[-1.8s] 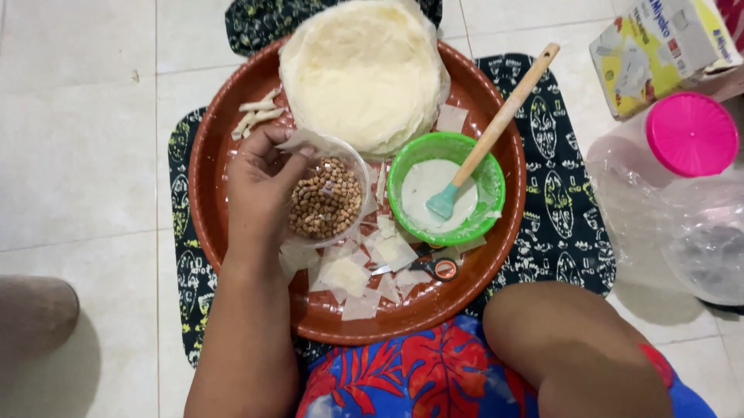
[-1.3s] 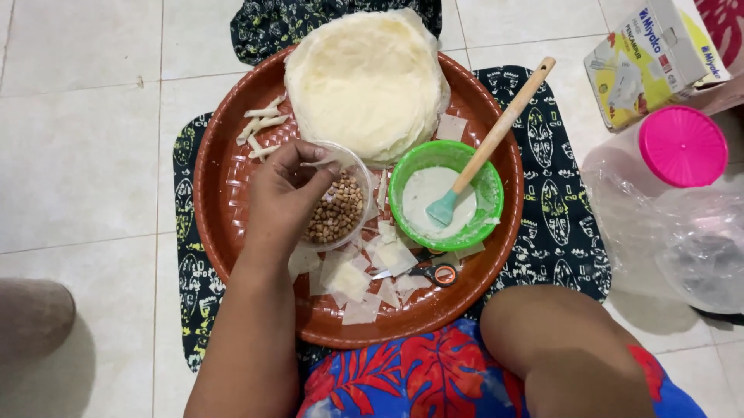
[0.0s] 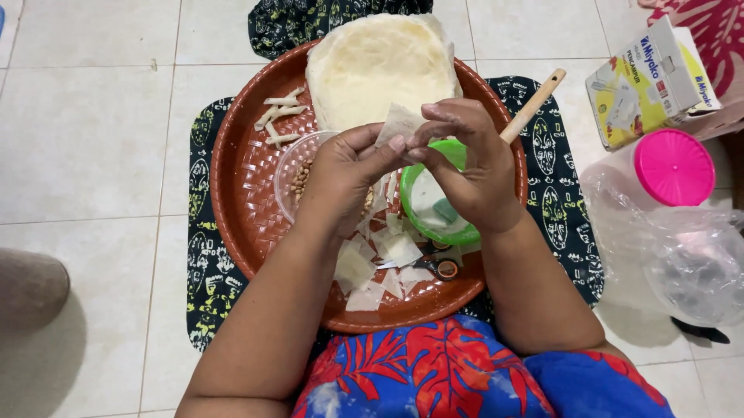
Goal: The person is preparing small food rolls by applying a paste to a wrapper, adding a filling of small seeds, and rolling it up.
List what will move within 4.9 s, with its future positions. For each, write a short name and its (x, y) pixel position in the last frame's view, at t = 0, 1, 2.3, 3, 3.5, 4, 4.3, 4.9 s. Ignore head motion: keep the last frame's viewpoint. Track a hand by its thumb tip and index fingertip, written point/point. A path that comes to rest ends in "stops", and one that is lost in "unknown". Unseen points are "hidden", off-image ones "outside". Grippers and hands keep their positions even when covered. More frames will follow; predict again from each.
small pastry wrapper (first roll): (399, 127) (397, 125) (402, 140) (396, 141) (396, 144) (403, 140) (401, 143) (396, 148)
left hand: (401, 142)/(406, 127) (397, 150)/(388, 116) (404, 163)/(403, 128) (396, 162)/(392, 123) (396, 164)/(395, 129) (389, 160)/(402, 113) (388, 156)/(396, 111) (390, 165)/(390, 109)
right hand: (413, 147)/(429, 106) (417, 144)/(427, 108) (404, 154)/(416, 151) (399, 161)/(405, 151) (399, 159)/(407, 156) (403, 151)/(409, 147) (403, 151)/(409, 145) (402, 156)/(407, 153)

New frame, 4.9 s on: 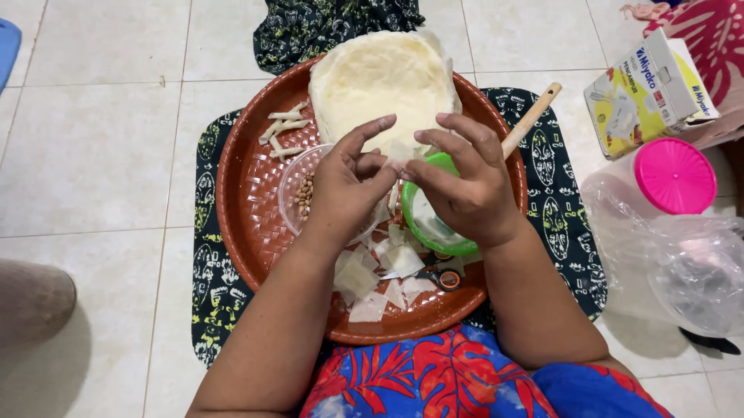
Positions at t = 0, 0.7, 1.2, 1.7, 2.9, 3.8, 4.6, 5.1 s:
small pastry wrapper (first roll): (396, 160) (399, 161) (403, 166) (397, 168) (407, 170) (407, 152) (397, 148) (424, 170)
left hand: (392, 177)/(391, 122) (390, 178)/(401, 127) (402, 178)/(400, 122) (398, 177)/(395, 117) (403, 178)/(394, 102) (416, 168)/(403, 166) (400, 163)/(391, 158) (423, 182)/(417, 179)
right hand: (403, 168)/(408, 166) (400, 169)/(409, 166) (406, 165)/(411, 159) (415, 170)/(410, 160) (416, 173)/(418, 169) (416, 170)/(421, 160) (482, 136)/(491, 118) (510, 123)/(513, 111)

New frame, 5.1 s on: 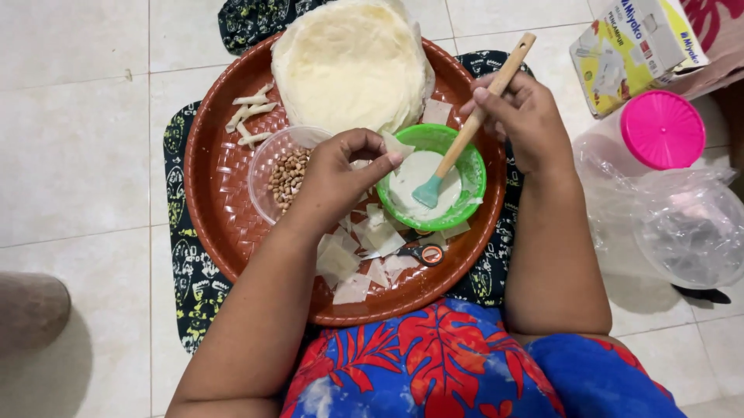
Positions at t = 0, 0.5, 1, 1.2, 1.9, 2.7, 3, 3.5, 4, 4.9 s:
small pastry wrapper (first roll): (395, 149) (400, 158) (406, 174) (404, 180) (400, 169) (404, 149) (397, 145) (397, 147) (399, 147) (398, 157)
teal silicone brush with wooden handle: (478, 117) (555, 129) (564, 135) (567, 134) (556, 141) (491, 118) (481, 121) stops
left hand: (395, 162)/(389, 159) (401, 171)/(389, 170) (406, 181)/(395, 174) (402, 180)/(391, 175) (400, 174)/(391, 171) (402, 164)/(396, 163) (394, 158)/(393, 157) (399, 158)/(391, 161) (402, 160)/(391, 162) (411, 170)/(391, 162)
right hand: (484, 93)/(487, 80) (600, 103)/(596, 96) (621, 118)/(620, 106) (640, 115)/(642, 100) (587, 125)/(584, 121) (513, 82)/(525, 55) (508, 87)/(543, 48) (421, 146)/(409, 138) (412, 157)/(411, 152) (409, 164)/(408, 159)

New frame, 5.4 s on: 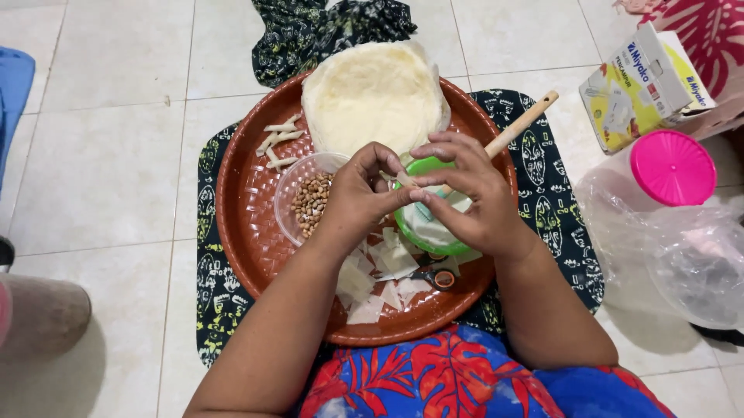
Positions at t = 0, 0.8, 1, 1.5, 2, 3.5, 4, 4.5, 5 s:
small pastry wrapper (first roll): (408, 182) (406, 178) (415, 175) (406, 178) (398, 176) (396, 176) (298, 138) (262, 147) (262, 147)
left hand: (421, 191)/(398, 171) (423, 188)/(402, 160) (417, 194)/(406, 152) (410, 186)/(400, 151) (404, 183)/(391, 146) (404, 183)/(392, 149) (328, 144)/(317, 124) (250, 146)/(239, 130) (325, 304)/(327, 281)
right hand: (413, 195)/(411, 182) (413, 190)/(412, 183) (423, 183)/(423, 177) (420, 182)/(418, 177) (415, 173)/(410, 177) (416, 178)/(413, 170) (428, 176)/(428, 171) (427, 169)/(422, 166) (427, 168)/(423, 164)

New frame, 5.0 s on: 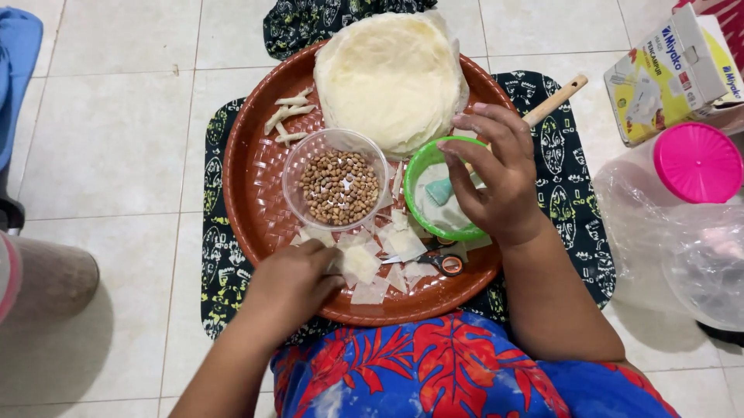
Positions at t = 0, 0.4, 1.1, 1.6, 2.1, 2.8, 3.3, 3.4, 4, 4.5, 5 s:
small pastry wrapper (second roll): hidden hidden (359, 266) (356, 252) (333, 219) (371, 152) (411, 143) (409, 146) (409, 142) (407, 141) (413, 150)
left hand: (333, 283)/(336, 260) (357, 273)/(348, 257) (352, 281)/(350, 269) (351, 265)/(347, 237) (328, 235)/(319, 214) (350, 152)/(350, 137) (390, 138)/(394, 132) (390, 142)/(394, 137) (403, 150)/(399, 132) (404, 154)/(397, 126) (414, 177)/(412, 134)
right hand: (446, 147)/(442, 143) (448, 145)/(443, 143) (406, 167)/(395, 161) (348, 183)/(329, 190) (333, 197)/(336, 207) (404, 133)/(406, 123) (429, 150)/(430, 152) (425, 151)/(424, 155) (414, 159)/(419, 158) (415, 164)/(417, 159) (418, 169)/(428, 161)

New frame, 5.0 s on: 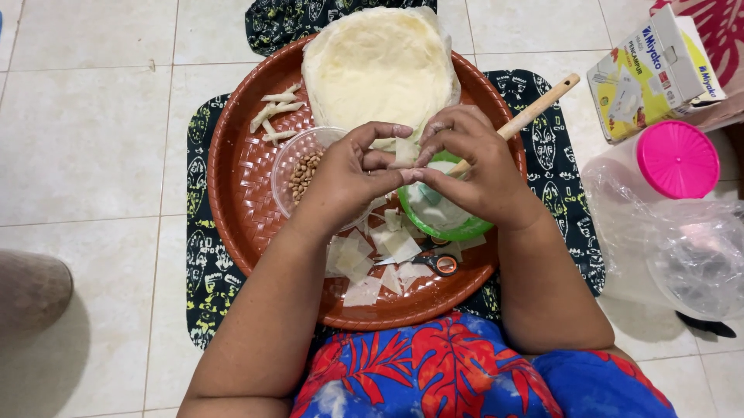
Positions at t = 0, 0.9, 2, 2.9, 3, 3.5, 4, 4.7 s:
small pastry wrapper (second roll): (406, 151) (398, 158) stops
left hand: (407, 178)/(404, 134) (397, 168)/(393, 125) (393, 170)/(395, 123) (391, 171)/(389, 118) (391, 171)/(390, 118) (381, 167)/(387, 122) (380, 163)/(390, 122) (399, 169)/(398, 117)
right hand: (411, 170)/(420, 161) (403, 167)/(409, 166) (404, 169)/(411, 168) (399, 165)/(402, 164) (398, 163)/(404, 164) (403, 159)/(404, 158) (402, 164)/(403, 165) (405, 163)/(401, 155)

